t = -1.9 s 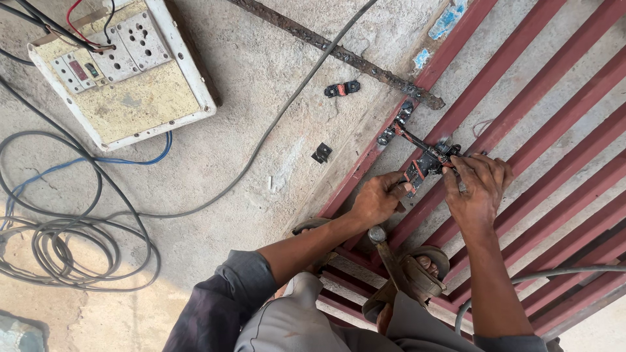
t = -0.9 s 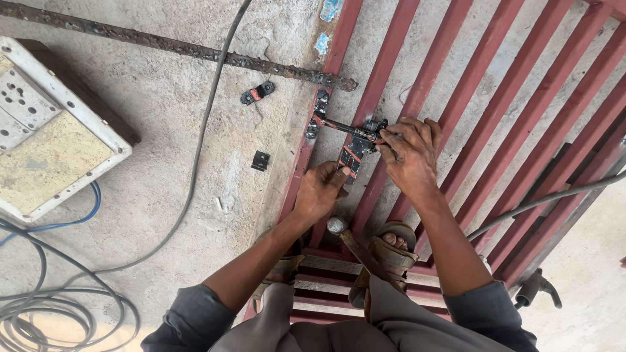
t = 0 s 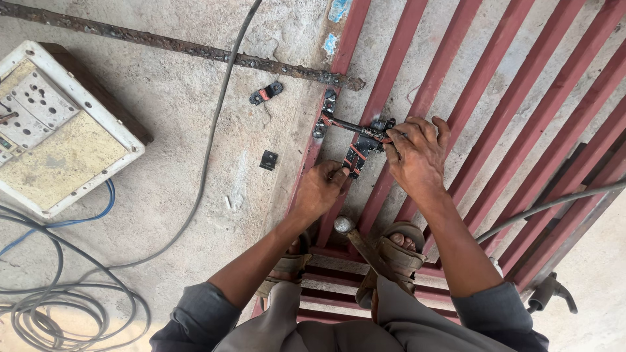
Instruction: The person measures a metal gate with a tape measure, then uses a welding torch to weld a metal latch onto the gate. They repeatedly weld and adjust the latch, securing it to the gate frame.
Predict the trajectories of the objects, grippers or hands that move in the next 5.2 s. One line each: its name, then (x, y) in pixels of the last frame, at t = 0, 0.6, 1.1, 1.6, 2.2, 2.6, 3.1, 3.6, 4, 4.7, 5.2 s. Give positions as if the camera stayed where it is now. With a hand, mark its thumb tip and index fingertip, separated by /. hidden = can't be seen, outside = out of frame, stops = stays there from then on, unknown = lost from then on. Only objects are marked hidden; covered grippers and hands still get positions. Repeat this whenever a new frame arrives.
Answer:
black metal sliding bolt latch: (364, 139) (362, 140) (346, 130) (336, 126) (312, 120) (303, 116) stops
welding electrode holder with cable: (544, 291) (544, 291) (544, 291) (544, 291) hidden hidden hidden (450, 210) (412, 192) (405, 189) (411, 192)
left hand: (347, 170)/(345, 177) (345, 171)/(345, 179) (328, 161)/(331, 169) (324, 150)/(320, 145) (363, 140)/(361, 135) (360, 141)/(344, 131) (363, 137)/(348, 128) (368, 136)/(351, 127) stops
right hand: (387, 147)/(389, 133) (384, 147)/(386, 135) (386, 145)/(388, 135) (384, 145)/(384, 134) (381, 154)/(387, 133) (493, 266)/(508, 265) (503, 272)/(512, 272) (428, 229)/(421, 233) (384, 206)/(384, 207) (379, 202)/(382, 207) (385, 205)/(384, 203)

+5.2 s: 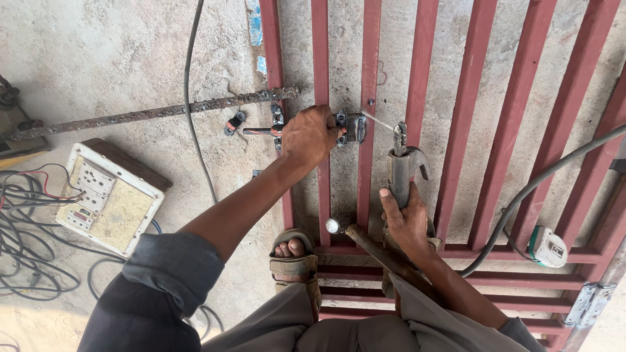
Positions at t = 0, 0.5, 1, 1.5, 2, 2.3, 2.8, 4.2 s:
left hand: (340, 132)/(328, 129) (333, 139)/(329, 136) (322, 141)/(327, 136) (318, 144)/(325, 136) (322, 144)/(327, 135) (322, 146)/(327, 136) (331, 139)/(329, 131) (337, 142)/(339, 130)
right hand: (383, 193)/(394, 190) (391, 193)/(401, 190) (390, 194)/(399, 189) (389, 194)/(397, 190) (388, 196)/(396, 188) (387, 196)/(394, 191) (398, 193)/(402, 191) (392, 198)/(406, 192)

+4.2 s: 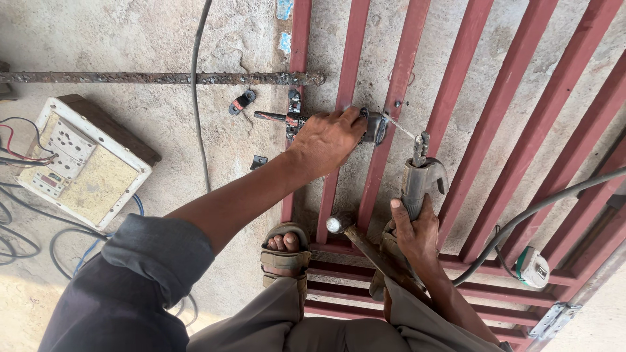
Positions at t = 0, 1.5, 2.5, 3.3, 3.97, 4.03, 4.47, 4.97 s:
black metal sliding bolt latch: (296, 120) (294, 120) (293, 120) (308, 125) stops
welding electrode holder with cable: (416, 186) (399, 181) (418, 190) (377, 207) (380, 198) stops
left hand: (348, 138)/(353, 126) (339, 127)/(347, 117) (351, 130)/(349, 115) (380, 97)/(382, 78) (331, 46)/(316, 35) (327, 47)/(313, 35) (308, 47)/(288, 39) (286, 46)/(279, 31)
right hand: (395, 203)/(407, 197) (381, 200)/(394, 201) (397, 207)/(416, 196) (382, 230)/(397, 205) (382, 223)/(397, 197) stops

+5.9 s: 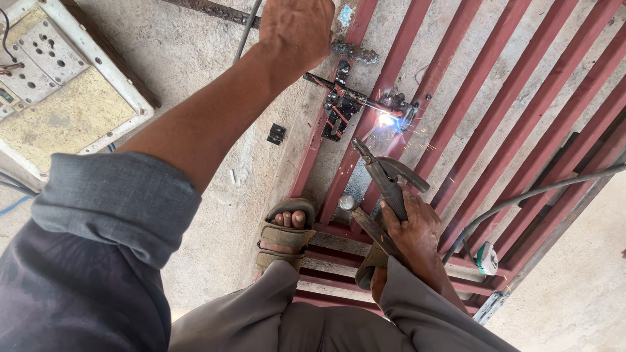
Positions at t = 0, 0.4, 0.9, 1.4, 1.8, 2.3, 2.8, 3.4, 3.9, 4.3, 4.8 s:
welding electrode holder with cable: (385, 184) (387, 184) (408, 173) (392, 167) (393, 168) (392, 169) (393, 170) (389, 170) stops
left hand: (330, 29)/(314, 9) (314, 21)/outside (224, 38)/(178, 61) (218, 45)/(174, 65) (219, 49)/(175, 70) (217, 51)/(170, 69) (219, 51)/(173, 72) (220, 54)/(176, 76) (221, 51)/(178, 65) (225, 52)/(182, 62) (226, 51)/(185, 72)
right hand: (383, 203)/(401, 184) (384, 206)/(400, 192) (399, 194)/(384, 193) (387, 188)/(377, 186) (388, 188)/(376, 186) (388, 190)/(376, 189) (387, 192)/(375, 189) (384, 194)/(374, 193) stops

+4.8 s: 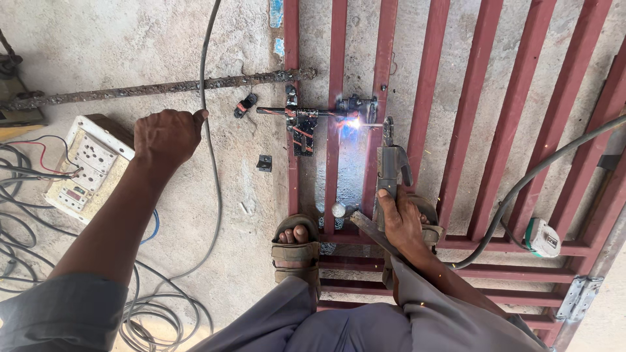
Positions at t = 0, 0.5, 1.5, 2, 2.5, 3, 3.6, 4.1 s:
welding electrode holder with cable: (388, 167) (370, 160) (376, 153) (379, 153) (377, 153) (379, 155) (382, 152) (388, 151)
left hand: (204, 110)/(184, 137) (247, 186)/(231, 208) (313, 225)/(310, 241) (310, 224)/(312, 237) (309, 221)/(310, 236) (310, 223)/(309, 237) (308, 221)/(309, 236) (315, 217)/(308, 235)
right hand: (384, 193)/(386, 190) (377, 192)/(393, 159) (386, 185)/(394, 152) (388, 186)/(397, 154) (386, 185)/(396, 152) (388, 186)/(401, 155) (391, 186)/(404, 152) (396, 187)/(412, 154)

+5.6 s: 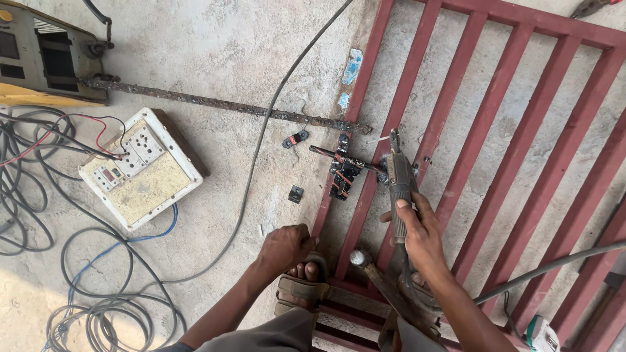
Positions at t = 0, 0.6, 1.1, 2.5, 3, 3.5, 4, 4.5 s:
welding electrode holder with cable: (399, 179) (408, 137) (391, 151) (393, 150) (396, 149) (390, 146) (391, 143) (389, 140)
left hand: (316, 240)/(301, 244) (252, 244)/(220, 227) (259, 246)/(227, 230) (254, 254)/(228, 231) (253, 254)/(229, 229) (257, 257)/(231, 230) (261, 260)/(234, 228) (260, 258)/(236, 228)
right hand: (401, 202)/(397, 194) (418, 163)/(429, 128) (403, 173)/(411, 139) (405, 169)/(412, 138) (410, 169)/(417, 138) (402, 166)/(407, 134) (401, 165)/(408, 132) (400, 162)/(406, 128)

